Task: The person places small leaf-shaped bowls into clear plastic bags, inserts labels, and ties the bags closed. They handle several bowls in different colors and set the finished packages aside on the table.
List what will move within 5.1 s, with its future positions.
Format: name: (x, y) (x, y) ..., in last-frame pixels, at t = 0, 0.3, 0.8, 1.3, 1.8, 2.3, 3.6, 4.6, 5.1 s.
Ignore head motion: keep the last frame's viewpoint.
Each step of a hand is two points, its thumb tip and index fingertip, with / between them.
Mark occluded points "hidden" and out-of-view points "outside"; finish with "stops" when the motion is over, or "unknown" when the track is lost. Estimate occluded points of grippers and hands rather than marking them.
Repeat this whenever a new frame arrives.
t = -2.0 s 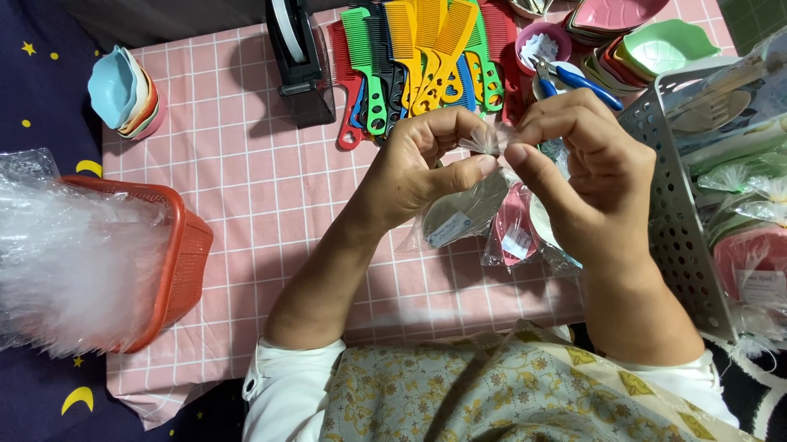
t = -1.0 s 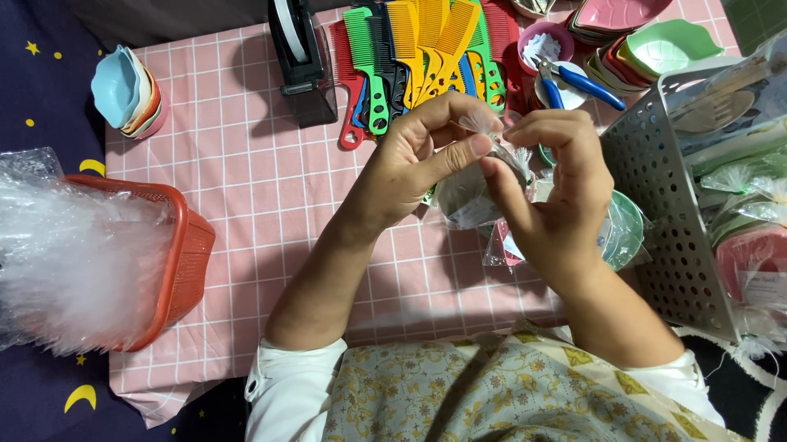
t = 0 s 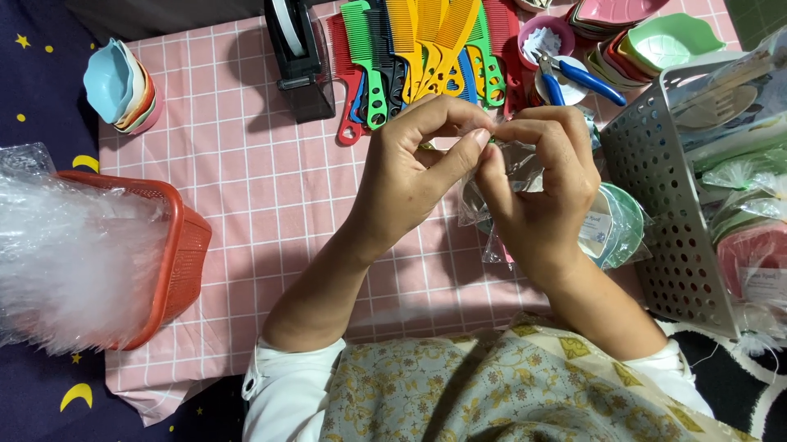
bagged cream leaf bowl with label: (510, 176) (506, 174) (473, 176) (468, 176) (440, 175) (448, 171) (449, 156) (425, 101) (404, 165)
left hand: (484, 136)/(494, 131) (475, 133)/(487, 125) (465, 118)/(473, 110) (448, 113)/(457, 111) (417, 93)/(433, 99) (444, 114)/(443, 118) (480, 134)/(478, 114) (374, 59)/(420, 62) (368, 133)/(407, 134)
right hand: (492, 140)/(498, 134) (484, 138)/(494, 135) (470, 132)/(481, 133) (464, 129)/(473, 131) (441, 145)/(449, 145) (477, 117)/(475, 115) (493, 106)/(495, 109) (491, 123)/(502, 70) (428, 205)/(442, 168)

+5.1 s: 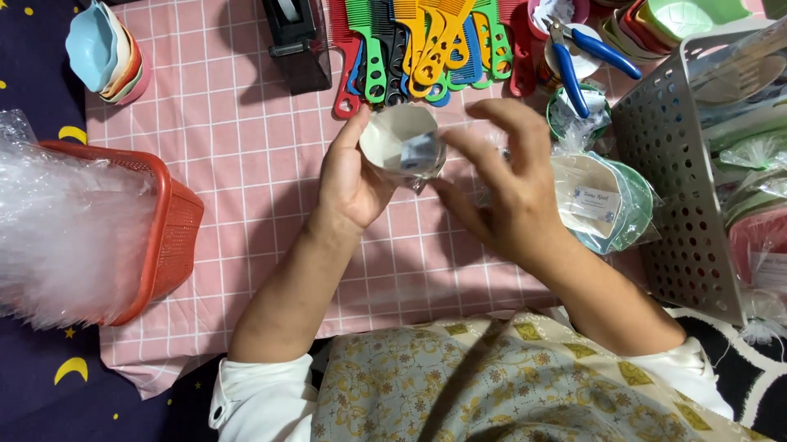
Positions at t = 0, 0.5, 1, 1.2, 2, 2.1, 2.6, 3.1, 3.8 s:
bagged cream leaf bowl with label: (403, 140) (411, 150) (412, 167) (410, 164) (410, 140) (409, 142) (449, 174) stops
left hand: (365, 105)/(406, 107) (376, 133)/(408, 132) (397, 156)/(424, 153) (402, 159)/(411, 147) (451, 194)/(363, 121) (446, 191)/(359, 118) (463, 217)/(420, 143) (455, 216)/(419, 150) (454, 215)/(420, 154)
right hand: (426, 182)/(441, 142) (427, 186)/(436, 174) (454, 181)/(455, 136) (462, 158)/(466, 146) (447, 177)/(440, 177) (441, 180)/(433, 179) (445, 165)/(452, 110) (442, 157)/(438, 115) (442, 159)/(438, 120)

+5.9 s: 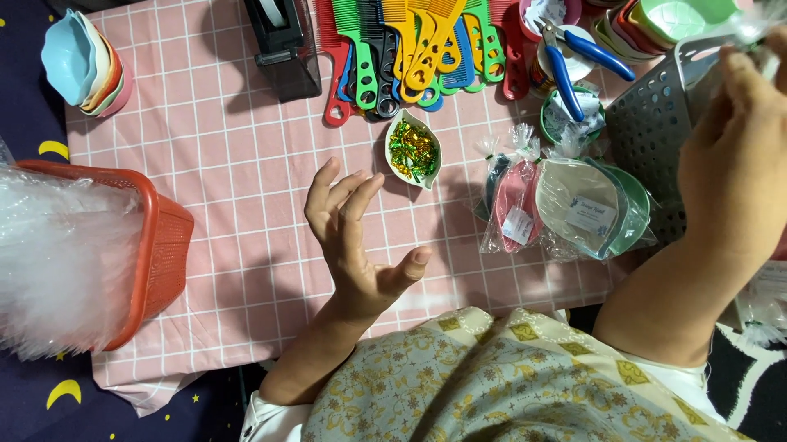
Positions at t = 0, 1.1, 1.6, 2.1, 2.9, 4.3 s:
bagged cream leaf bowl with label: (728, 76) hidden (729, 104) stops
light blue leaf bowl: (69, 59) (69, 59) (64, 54) (70, 62) (250, 155) (329, 157)
small stack of cream-topped leaf bowls: (96, 75) (96, 75) (96, 75) (100, 66) (271, 162) (344, 175)
red leaf bowl: (109, 80) (109, 80) (114, 79) (118, 78) hidden (355, 169)
left hand: (423, 254)/(377, 180) (153, 52)/(112, 20) (84, 73)/(84, 64) (134, 78)/(33, 91) (297, 178)/(221, 156) (355, 185)/(302, 130)

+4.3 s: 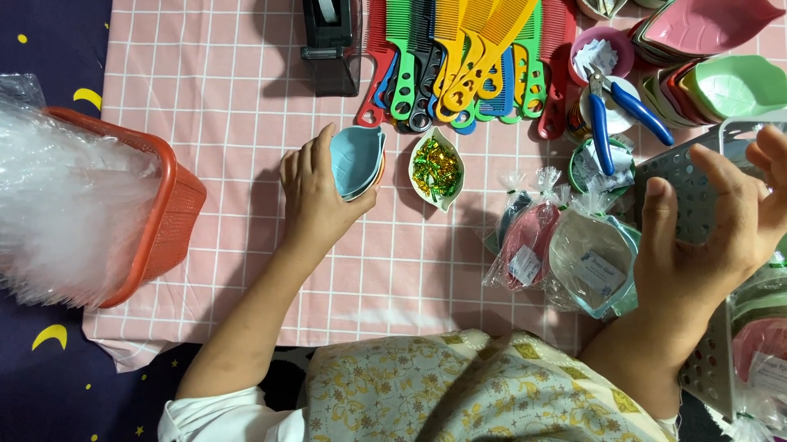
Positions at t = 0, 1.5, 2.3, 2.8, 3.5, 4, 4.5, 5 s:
light blue leaf bowl: (354, 161) (279, 127) (307, 137) (297, 150) stops
small stack of cream-topped leaf bowls: (366, 182) (312, 176) stops
red leaf bowl: (376, 174) (360, 176) (360, 176) (365, 177) (494, 250) (504, 240) (511, 229) (511, 228)
light green leaf bowl: (369, 187) (339, 187) stops
left hand: (373, 189)/(332, 126) (313, 149)/(261, 114) (315, 136)/(277, 104) (365, 145)/(369, 129) (484, 230)/(485, 223) (253, 230)/(242, 230) (144, 260)/(95, 286) (84, 275)/(94, 286)
right hand: (669, 173)/(696, 153) (650, 173)/(678, 154) (650, 174)/(678, 153) (649, 180)/(679, 158) (524, 245)/(542, 214) (553, 230)/(562, 223) (561, 220)/(571, 215) (561, 218)/(571, 213)

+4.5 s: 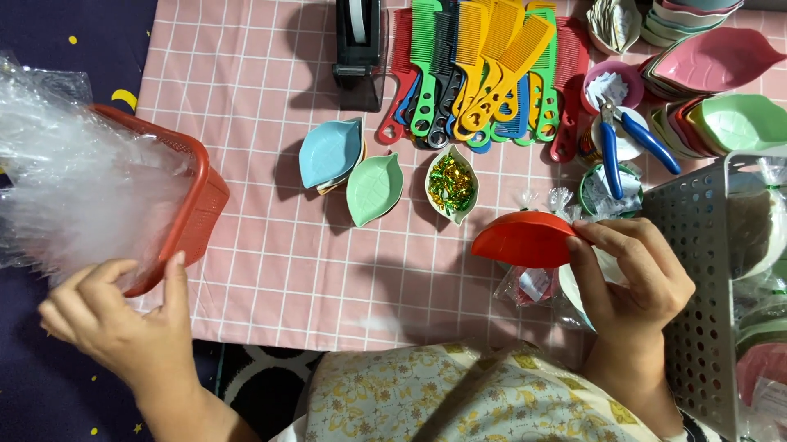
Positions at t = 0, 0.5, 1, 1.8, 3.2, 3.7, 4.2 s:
red leaf bowl: (524, 239) (524, 238) (540, 233) (666, 219) (469, 206) (425, 200) (415, 199)
clear plastic bag: hidden hidden (234, 294) (492, 267) (414, 234) (402, 244) (408, 204)
left hand: (173, 248)/(125, 269) (117, 258)/(123, 270) (160, 362)/(171, 351) (464, 243)/(488, 247) (430, 230)/(451, 218) (399, 205)/(415, 180) (387, 196)/(407, 181)
right hand: (573, 232)/(583, 228) (573, 231)/(583, 226) (592, 225)/(606, 223) (783, 239)/(773, 210) (500, 169)/(498, 167) (508, 64)/(513, 62) (608, 24)/(611, 25)

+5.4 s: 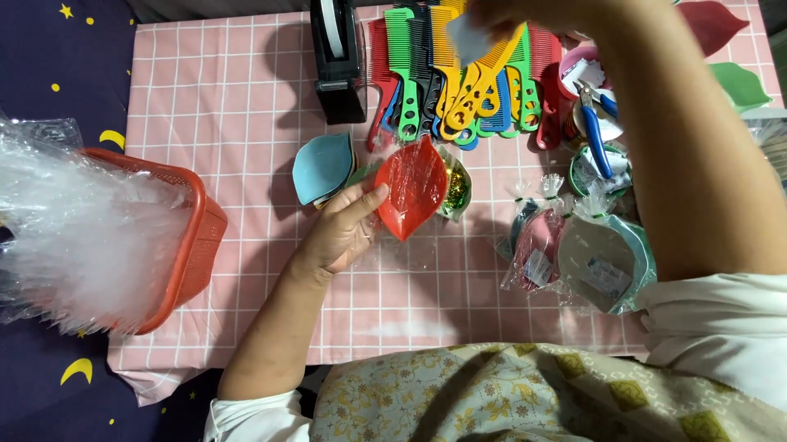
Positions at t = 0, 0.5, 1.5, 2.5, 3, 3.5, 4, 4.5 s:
red leaf bowl: (411, 187) (408, 185) (400, 173) (408, 124) (433, 114) (422, 127) (439, 124) (444, 119)
clear plastic bag: (408, 203) (402, 207) (397, 161) (406, 98) (429, 96) (421, 104) (433, 107) (442, 106)
small white paper label: (469, 38) (410, 129) (402, 181) (405, 138) (425, 120) (416, 138) (431, 134) (436, 124)
left hand: (385, 187)/(403, 165) (377, 184)/(395, 170) (369, 141)/(396, 114) (351, 57)/(361, 42) (400, 50)/(397, 42) (386, 54)/(391, 39) (409, 73)/(400, 43) (403, 66)/(406, 51)
right hand: (462, 29)/(457, 16) (413, 107)/(406, 108) (409, 113)/(404, 106) (454, 70)/(457, 50) (443, 46)/(429, 32) (420, 56)/(413, 56) (423, 49)/(417, 50) (425, 62)/(442, 38)

